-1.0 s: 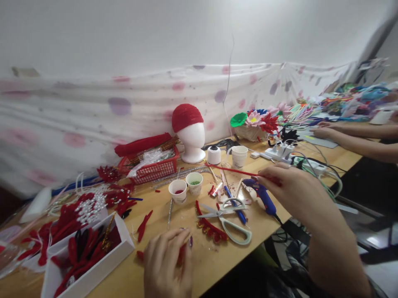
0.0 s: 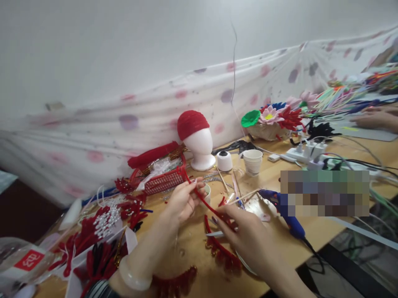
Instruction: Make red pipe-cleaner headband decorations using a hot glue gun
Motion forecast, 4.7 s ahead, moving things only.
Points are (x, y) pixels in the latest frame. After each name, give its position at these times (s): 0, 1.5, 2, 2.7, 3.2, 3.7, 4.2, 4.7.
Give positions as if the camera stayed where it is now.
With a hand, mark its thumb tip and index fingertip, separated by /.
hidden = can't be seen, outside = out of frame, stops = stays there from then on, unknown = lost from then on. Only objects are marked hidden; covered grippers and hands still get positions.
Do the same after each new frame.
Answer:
red pipe cleaner: (206, 204) (220, 200) (219, 205) (217, 213) (208, 211) (232, 196) (224, 204) (211, 223)
left hand: (201, 178)/(204, 180) (145, 201)/(137, 213) (131, 191)/(132, 188) (214, 214)/(212, 208) (147, 199)/(157, 198) (127, 195)/(131, 190) (161, 210)/(164, 187) (160, 248)/(170, 248)
right hand: (218, 218)/(213, 219) (248, 188)/(261, 213) unknown

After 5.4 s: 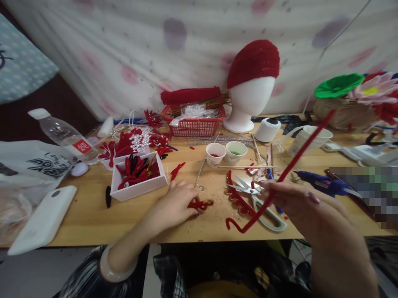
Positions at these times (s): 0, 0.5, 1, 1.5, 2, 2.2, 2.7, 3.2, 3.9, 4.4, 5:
red pipe cleaner: (283, 175) (305, 166) (217, 197) (213, 198) (213, 203) (212, 207) (212, 200) (216, 206) (214, 204) (211, 206) (210, 207)
red and gold looped decoration: (198, 204) (208, 198) (198, 206) stops
left hand: (198, 209)/(197, 206) (206, 194)/(199, 195) (175, 210)/(175, 199) (182, 214)/(185, 208) (181, 214)/(185, 213) (182, 214)/(186, 210) (184, 211)/(185, 199) (183, 212)/(184, 205) (184, 212)/(186, 206) (183, 212)/(188, 207) (183, 212)/(183, 200)
right hand: (297, 198)/(277, 185) (289, 190)/(283, 171) (242, 196)/(228, 195) (233, 191)/(221, 194) (231, 204)/(219, 200) (231, 210)/(218, 206) (229, 203)/(220, 201) (236, 205)/(223, 206) (233, 202)/(221, 203) (227, 207)/(219, 208) (228, 207)/(220, 209)

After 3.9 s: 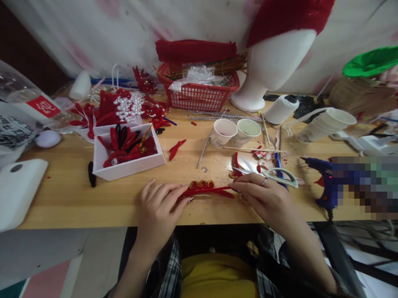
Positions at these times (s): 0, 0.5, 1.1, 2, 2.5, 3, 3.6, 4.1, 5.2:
red pipe cleaner: (221, 189) (217, 190) (215, 192) (219, 191) (218, 189) (213, 193) (212, 193) (213, 193) (224, 198)
left hand: (186, 195)/(188, 190) (184, 195)/(190, 191) (184, 195)/(185, 183) (185, 196)/(187, 188) (184, 196)/(186, 194) (184, 196)/(186, 199) (186, 196)/(185, 201) (188, 187)/(189, 187) (210, 199)/(216, 193)
right hand: (242, 188)/(229, 188) (234, 193)/(224, 192) (236, 193)/(226, 193) (242, 191)/(230, 192) (237, 191)/(227, 192) (235, 199)/(222, 196) (229, 203)/(220, 200) (232, 205)/(220, 198) (234, 201)/(236, 210)

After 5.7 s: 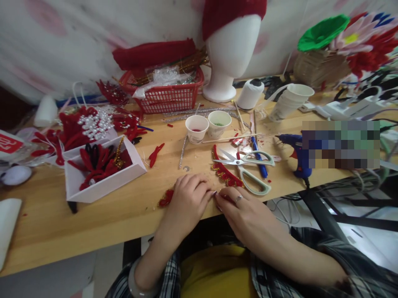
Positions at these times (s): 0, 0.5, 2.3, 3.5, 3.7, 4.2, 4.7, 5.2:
red pipe cleaner: (215, 193) (217, 196) (204, 118) (148, 164) (146, 163) (206, 181) (209, 180) (200, 178)
red and gold looped decoration: (168, 197) (169, 196) (160, 162) (148, 177) (145, 175) (191, 182) (202, 182) (194, 181)
white-handled scissors: (243, 164) (243, 164) (250, 171) (202, 162) (224, 156) (251, 152) (251, 157) (249, 156)
left hand: (211, 190)/(210, 192) (209, 191)/(209, 193) (166, 150)/(173, 146) (155, 160)/(157, 162) (153, 158)/(155, 160) (203, 180)/(206, 184) (201, 178)/(211, 174) (184, 177)/(187, 178)
right hand: (224, 204)/(217, 202) (230, 207)/(221, 199) (233, 182)/(245, 178) (182, 173)/(198, 165) (213, 164)/(224, 159) (254, 157)/(257, 155) (265, 159)/(262, 164) (321, 174)/(328, 183)

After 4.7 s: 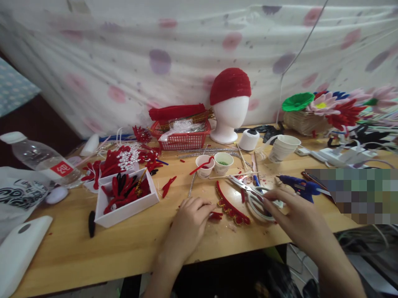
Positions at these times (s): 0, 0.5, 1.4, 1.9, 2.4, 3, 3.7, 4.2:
red pipe cleaner: (215, 214) (206, 212) (192, 190) (186, 192) (183, 197) stops
red and gold looped decoration: (208, 217) (200, 215) (195, 216) stops
left hand: (207, 212)/(216, 208) (192, 210)/(194, 211) (183, 202)/(185, 201) (174, 203)/(175, 197) (171, 206)/(173, 200) (171, 206)/(171, 200) (171, 206)/(174, 201) (173, 207)/(176, 202)
right hand: (263, 198)/(263, 203) (310, 215)/(323, 225) (259, 196)/(262, 202) (262, 181)/(265, 189) (263, 153)/(267, 164) (255, 149)/(259, 150) (246, 135)/(253, 144) (260, 123)/(260, 144)

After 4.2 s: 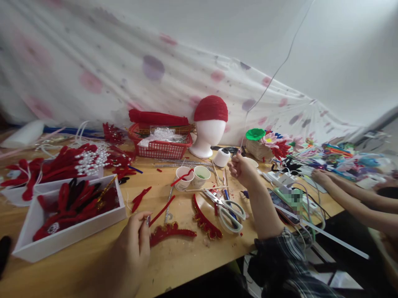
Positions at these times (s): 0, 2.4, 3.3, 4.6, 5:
red pipe cleaner: (162, 211) (136, 217) (110, 235) (130, 223) (130, 223)
red and gold looped decoration: (170, 232) (170, 232) (170, 232) (160, 235) (159, 236)
blue hot glue gun: (274, 199) (274, 199) (256, 218) (175, 236) (183, 233)
left hand: (147, 222)/(150, 217) (145, 222)/(135, 240) (134, 241)/(120, 251) (134, 253)/(132, 251) (134, 253)/(132, 251)
right hand: (237, 145)/(234, 163) (267, 248)/(282, 275) (244, 216)/(241, 223) (175, 246)/(177, 242) (183, 243)/(186, 236)

